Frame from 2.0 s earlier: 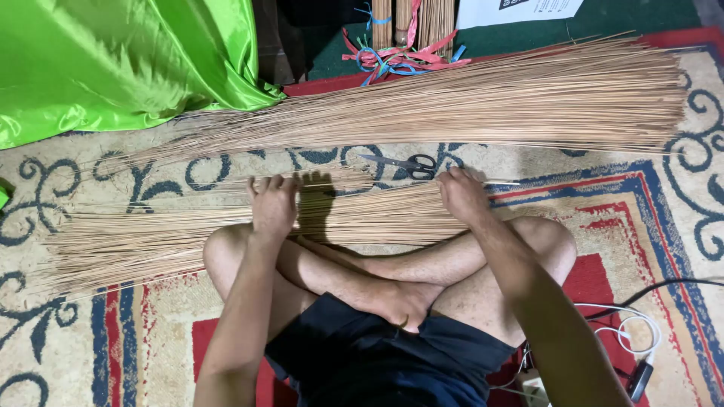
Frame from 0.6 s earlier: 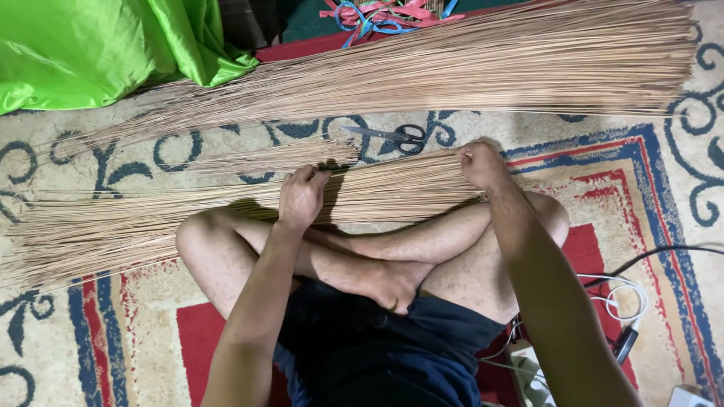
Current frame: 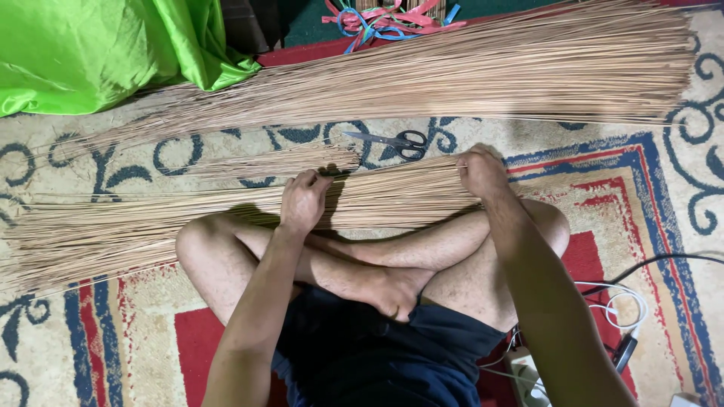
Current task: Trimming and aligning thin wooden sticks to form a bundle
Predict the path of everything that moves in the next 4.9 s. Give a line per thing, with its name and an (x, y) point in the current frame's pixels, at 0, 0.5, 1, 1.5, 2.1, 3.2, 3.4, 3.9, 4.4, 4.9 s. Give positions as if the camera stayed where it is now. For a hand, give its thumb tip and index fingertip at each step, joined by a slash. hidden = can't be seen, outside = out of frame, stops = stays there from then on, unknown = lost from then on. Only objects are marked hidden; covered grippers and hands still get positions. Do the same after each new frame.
thin wooden stick: (342, 172) (336, 172) (334, 175) (335, 176) (337, 171) (359, 183) (371, 187) (387, 177) (390, 185) (407, 191)
left hand: (326, 185)/(330, 183) (312, 179)/(317, 179) (309, 184)/(318, 181) (315, 182)/(319, 180) (318, 180)/(322, 181) (330, 197)/(335, 197) (355, 192)/(362, 193) (322, 189)/(326, 190) (351, 192)/(358, 191) (332, 195)/(335, 196)
right hand: (461, 168)/(456, 166) (478, 145)/(487, 139) (477, 147)/(492, 138) (472, 147)/(485, 136) (491, 148)/(514, 139) (417, 186)/(414, 185) (388, 194)/(390, 194) (437, 180)/(438, 181) (395, 189)/(394, 192) (410, 196)/(408, 199)

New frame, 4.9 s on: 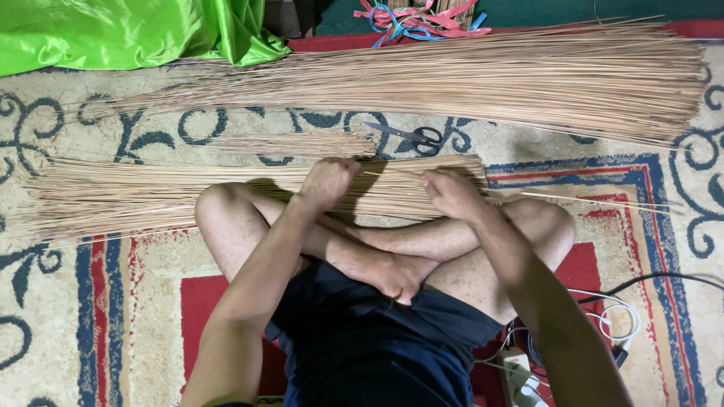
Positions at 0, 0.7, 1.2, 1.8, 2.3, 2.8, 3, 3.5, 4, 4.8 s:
black-handled scissors: (411, 137) (411, 137) (411, 137) (407, 138) (410, 129) (382, 121) (378, 119) (367, 110) (361, 111) (363, 119)
thin wooden stick: (423, 181) (434, 171) (438, 184) (421, 174) (429, 172) (404, 173) (398, 174) (385, 175) (382, 175) (389, 178)
left hand: (351, 178)/(353, 180) (318, 151)/(305, 126) (326, 153)/(330, 144) (328, 155)/(331, 146) (339, 150)/(337, 145) (339, 148)/(337, 142) (345, 147)/(344, 140) (351, 150)/(352, 142) (351, 150)/(352, 142) (356, 158)/(358, 152)
right hand: (426, 186)/(422, 189) (397, 168)/(394, 172) (369, 171)/(367, 176) (427, 150)/(429, 139) (422, 155)/(433, 139) (394, 142)/(402, 123) (392, 135)/(399, 117) (381, 129)/(397, 112) (377, 129)/(392, 112) (380, 129)/(389, 109)

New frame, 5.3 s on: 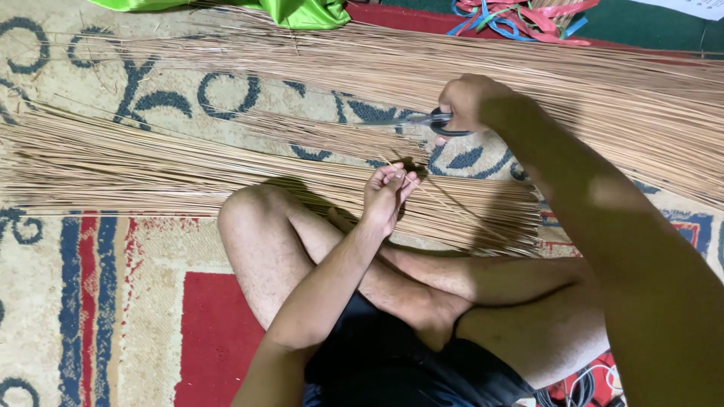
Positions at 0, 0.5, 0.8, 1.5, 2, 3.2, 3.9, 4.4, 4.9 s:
black-handled scissors: (419, 120) (445, 138) stops
thin wooden stick: (462, 214) (490, 220) (524, 230) (511, 212) (430, 183) (316, 180) hidden hidden hidden
left hand: (401, 172)/(402, 167) (391, 168)/(392, 160) (369, 152)/(369, 145) (410, 196)/(433, 173) (347, 169)/(348, 167) (368, 196)/(370, 191) (369, 181)/(368, 172) (318, 74)/(306, 51) (313, 61)/(307, 35)
right hand: (444, 136)/(451, 126) (463, 152)/(463, 143) (446, 198)/(440, 207) (455, 203)/(453, 205) (498, 210)/(494, 209) (467, 210)/(468, 207) (454, 206)/(457, 198) (381, 147)/(380, 141) (414, 146)/(416, 141)

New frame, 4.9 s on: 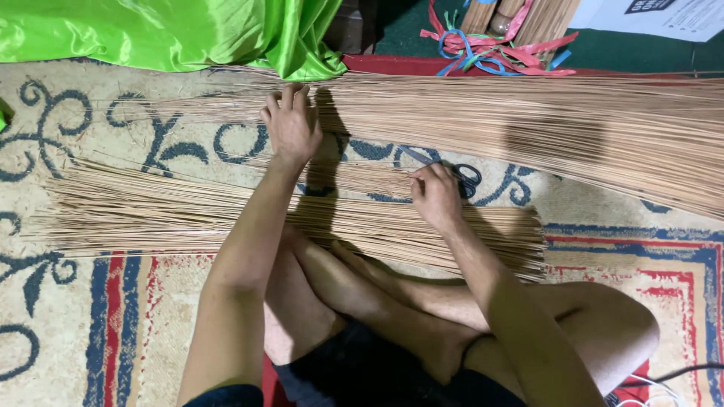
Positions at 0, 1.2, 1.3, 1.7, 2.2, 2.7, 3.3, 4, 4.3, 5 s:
thin wooden stick: hidden (417, 146) (415, 145) (412, 146) (417, 149) (432, 181) (429, 206) (377, 201) (343, 204) (332, 208)
left hand: (313, 113)/(306, 91) (368, 161)/(368, 156) (372, 160)/(373, 153) (379, 167)/(375, 165) (391, 180)/(386, 177) (420, 194)/(424, 191) (400, 210)/(400, 207) (365, 206)/(360, 199) (418, 225)/(419, 224) (406, 225)/(406, 227)
right hand: (412, 182)/(413, 177) (448, 164)/(451, 158) (445, 158)/(448, 153) (444, 151)/(448, 151) (446, 158)/(452, 156) (437, 192)/(435, 189) (470, 216)/(469, 213) (493, 226)/(493, 221) (462, 229)/(459, 224) (540, 247)/(532, 239)

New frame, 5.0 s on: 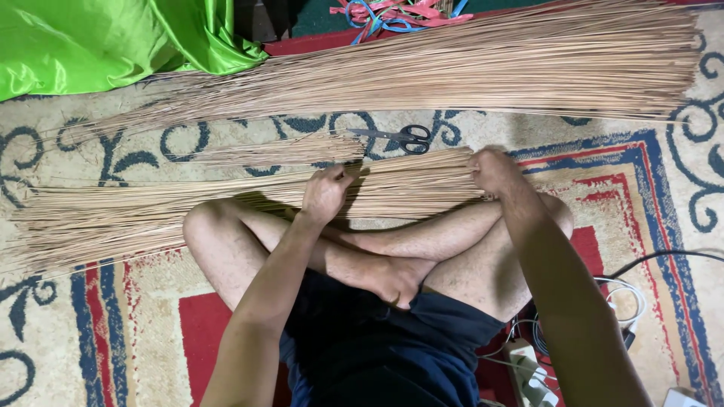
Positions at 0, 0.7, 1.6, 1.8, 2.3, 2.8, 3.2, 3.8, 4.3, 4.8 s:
thin wooden stick: (277, 180) (271, 171) (265, 159) (265, 156) (263, 157) (279, 182) hidden hidden hidden hidden
left hand: (349, 181)/(350, 183) (323, 170)/(336, 170) (336, 159)/(338, 163) (332, 157)/(339, 161) (334, 160)/(341, 163) (343, 189)/(344, 191) (344, 191)/(344, 192) (344, 191)/(345, 186) (335, 174)/(331, 173) (329, 180)/(327, 177)
right hand: (473, 175)/(467, 170) (474, 160)/(473, 147) (491, 141)/(504, 128) (492, 139)/(495, 142) (487, 143)/(485, 144) (472, 145)/(488, 137) (532, 150)/(517, 157) (490, 138)/(487, 158) (453, 148)/(462, 141) (423, 199)/(437, 205)

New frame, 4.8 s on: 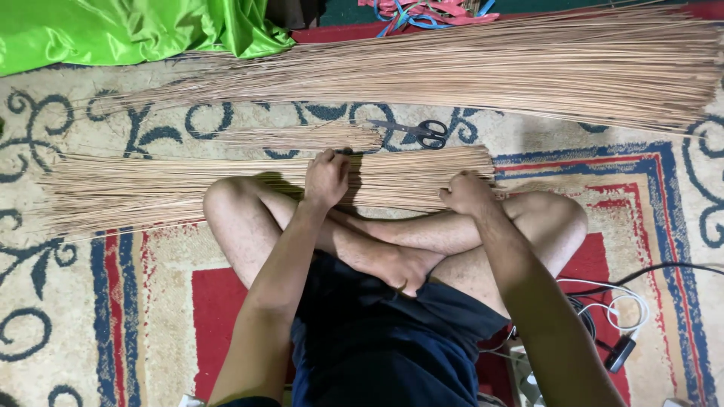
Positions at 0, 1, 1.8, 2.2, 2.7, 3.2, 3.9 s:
thin wooden stick: hidden hidden hidden hidden (345, 96) (346, 102) (359, 150)
left hand: (348, 167)/(346, 164) (405, 208)/(387, 222) (357, 181)/(357, 179) (327, 147)/(333, 146) (329, 158)/(331, 154) (337, 150)/(340, 139) (306, 153)/(303, 154)
right hand: (439, 192)/(452, 199) (423, 206)/(434, 199) (389, 150)/(398, 155) (369, 110)/(371, 108) (363, 103)/(364, 104) (371, 110)/(373, 110) (433, 153)/(431, 151)

